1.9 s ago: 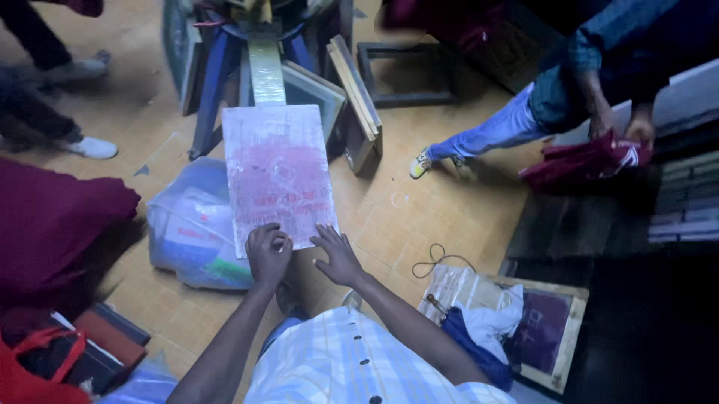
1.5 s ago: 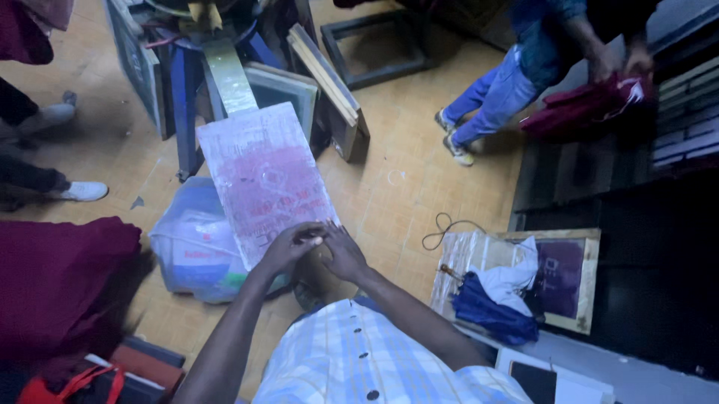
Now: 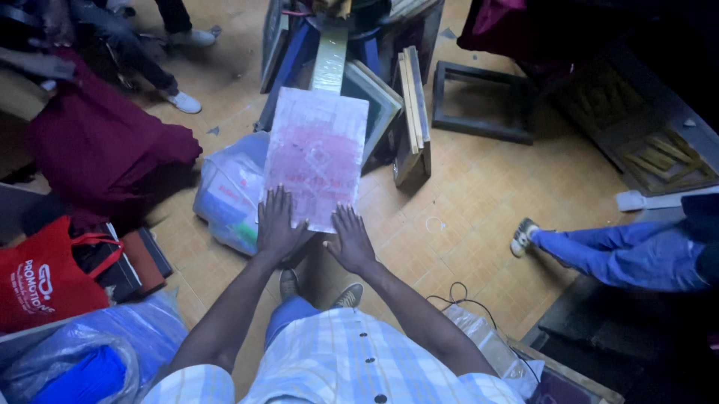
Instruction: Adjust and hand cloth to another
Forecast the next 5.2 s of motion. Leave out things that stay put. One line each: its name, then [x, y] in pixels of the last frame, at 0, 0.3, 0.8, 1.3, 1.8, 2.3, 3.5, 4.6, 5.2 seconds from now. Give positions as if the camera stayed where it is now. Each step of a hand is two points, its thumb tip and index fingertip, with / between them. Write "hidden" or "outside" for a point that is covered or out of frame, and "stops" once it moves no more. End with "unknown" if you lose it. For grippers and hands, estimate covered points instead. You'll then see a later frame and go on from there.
maroon shirt with white college crest: [508, 25] [508, 25] [508, 25] [508, 25] [508, 25] [508, 25] [423, 167] [321, 174] [320, 180]
white press platen with pink stain: [316, 157] [313, 156] [310, 149] [310, 155] [314, 152] [250, 138] hidden hidden hidden
left hand: [308, 220]/[290, 195] [305, 206]/[296, 176] [303, 203]/[297, 175] [346, 236]/[344, 201] [316, 208]/[306, 182] [284, 190]/[264, 173] [354, 165]/[362, 165] [335, 224]/[336, 217] [317, 245]/[315, 246]
right hand: [324, 243]/[332, 215] [307, 222]/[323, 194] [301, 218]/[321, 194] [314, 233]/[326, 201] [317, 208]/[340, 183] [317, 212]/[326, 185] [452, 237]/[443, 236] [338, 228]/[346, 221] [335, 223]/[334, 216]

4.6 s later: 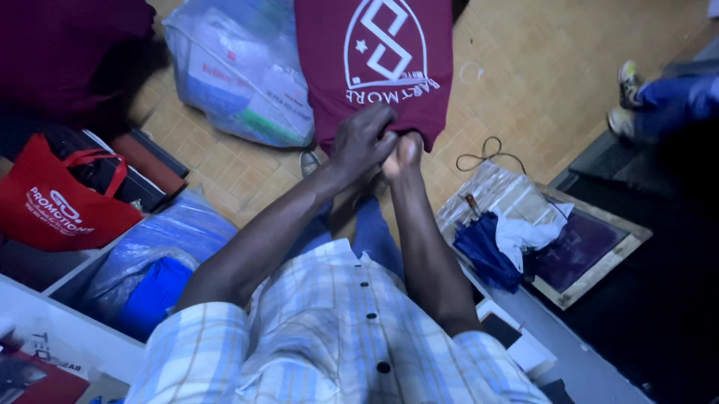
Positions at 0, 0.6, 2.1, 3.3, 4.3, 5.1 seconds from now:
maroon shirt with white college crest: [376, 67] [373, 75] [358, 71] outside outside outside
white press platen with red and black lettering: hidden hidden hidden outside outside [340, 14]
left hand: [393, 131]/[394, 122] [380, 169]/[375, 168] [276, 58]/[322, 58] [501, 34]/[500, 47] [661, 50]/[684, 34] [482, 71]/[468, 47]
right hand: [389, 127]/[399, 119] [376, 113]/[372, 102] [444, 67]/[406, 63] outside outside [533, 131]/[550, 125]

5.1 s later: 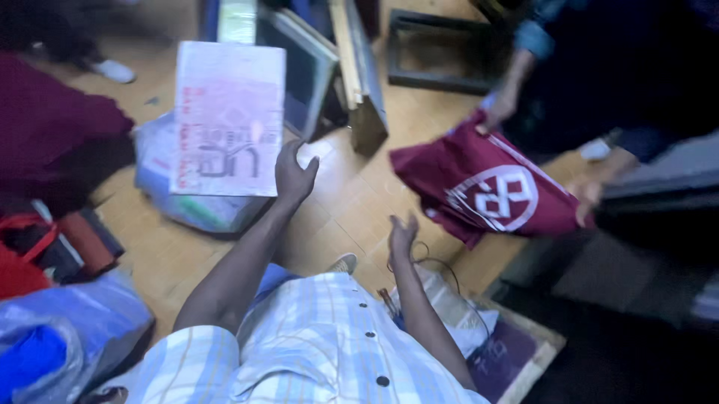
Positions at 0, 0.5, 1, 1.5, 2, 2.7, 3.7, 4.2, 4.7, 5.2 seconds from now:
white press platen with red and black lettering: [229, 119] [232, 122] [230, 120] [227, 120] [224, 126] [232, 125] [246, 124] [236, 123] [226, 112] [233, 117]
left hand: [318, 156]/[305, 139] [241, 178]/[232, 146] [225, 177]/[212, 147] [220, 178]/[205, 150] [225, 184]/[204, 158] [191, 79]/[197, 71] [217, 186]/[224, 164] [214, 205]/[209, 172] [207, 171]/[183, 141] [218, 159]/[204, 126]
right hand: [390, 214]/[411, 213] [237, 209]/[223, 171] [234, 206]/[244, 170] [244, 213]/[245, 169] [252, 169]/[254, 133] [225, 179]/[234, 149] [217, 196]/[234, 167] [220, 207]/[229, 171] [218, 182]/[225, 150] [209, 155]/[230, 128]

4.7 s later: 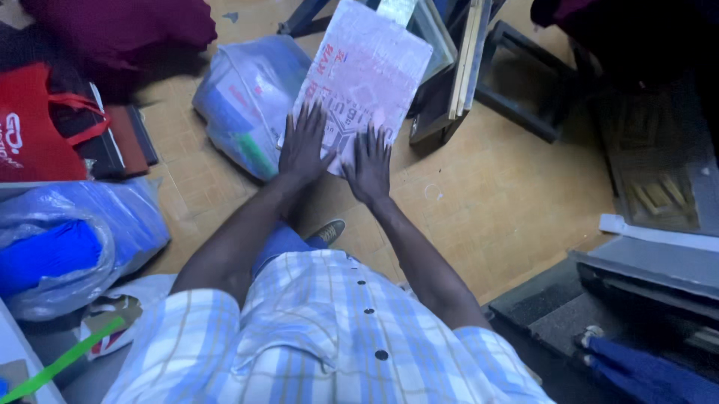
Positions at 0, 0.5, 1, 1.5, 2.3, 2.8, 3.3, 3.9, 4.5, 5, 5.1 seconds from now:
white press platen with red and black lettering: [357, 88] [360, 90] [359, 94] [354, 100] [354, 107] [353, 110] [354, 108] [347, 98] [358, 104] [357, 97] [357, 96]
left hand: [337, 150]/[325, 112] [349, 140]/[347, 102] [342, 138]/[352, 106] [340, 156]/[346, 118] [346, 159]/[340, 125] [344, 161]/[350, 121] [342, 163]/[348, 126] [365, 170]/[372, 140] [341, 160]/[336, 124] [339, 162]/[337, 131] [342, 162]/[337, 130]
right hand: [341, 162]/[358, 133] [344, 134]/[370, 113] [341, 135]/[366, 119] [342, 136]/[370, 118] [349, 159]/[368, 132] [345, 161]/[364, 131] [340, 165]/[360, 147] [331, 163]/[353, 136] [339, 163]/[368, 136] [342, 170]/[365, 140] [344, 169]/[364, 139]

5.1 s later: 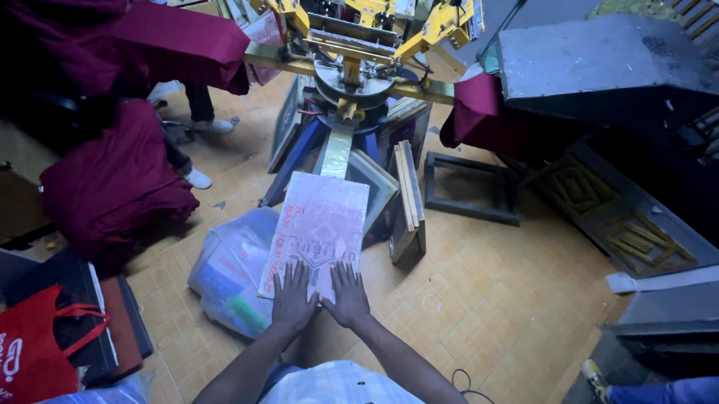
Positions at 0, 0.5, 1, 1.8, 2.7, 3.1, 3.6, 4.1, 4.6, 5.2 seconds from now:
left hand: [317, 293]/[307, 267] [317, 290]/[310, 258] [307, 284]/[306, 252] [303, 269]/[304, 240] [304, 268]/[304, 240] [308, 276]/[300, 246] [310, 287]/[301, 261] [308, 259]/[304, 232] [302, 246]/[304, 222] [299, 251]/[299, 228]
right hand: [319, 298]/[331, 267] [317, 294]/[334, 270] [320, 291]/[337, 272] [307, 270]/[329, 252] [300, 271]/[324, 251] [302, 279]/[324, 254] [307, 283]/[325, 257] [308, 257]/[324, 235] [305, 246]/[324, 228] [301, 257]/[319, 239]

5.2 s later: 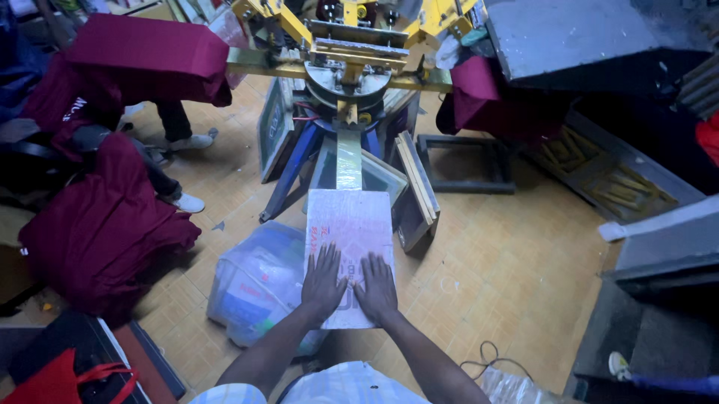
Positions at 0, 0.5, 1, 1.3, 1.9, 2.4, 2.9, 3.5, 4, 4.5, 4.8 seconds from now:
white press platen with red and black lettering: [349, 257] [349, 257] [351, 256] [349, 256] [349, 255] [349, 255] [343, 258] [338, 256] [333, 256] [330, 256] [327, 257]
left hand: [347, 277]/[340, 252] [358, 310]/[343, 282] [364, 328]/[346, 287] [355, 342]/[346, 287] [343, 327]/[345, 284] [352, 322]/[344, 285] [342, 305]/[336, 274] [338, 300]/[333, 272] [334, 304]/[329, 273] [331, 304]/[325, 273] [327, 303]/[322, 273]
right hand: [351, 283]/[362, 260] [358, 306]/[360, 281] [365, 319]/[367, 291] [364, 319]/[367, 290] [357, 335]/[358, 290] [348, 314]/[356, 289] [341, 308]/[356, 281] [338, 306]/[350, 281] [333, 303]/[346, 282] [329, 305]/[343, 282] [327, 311]/[340, 285]

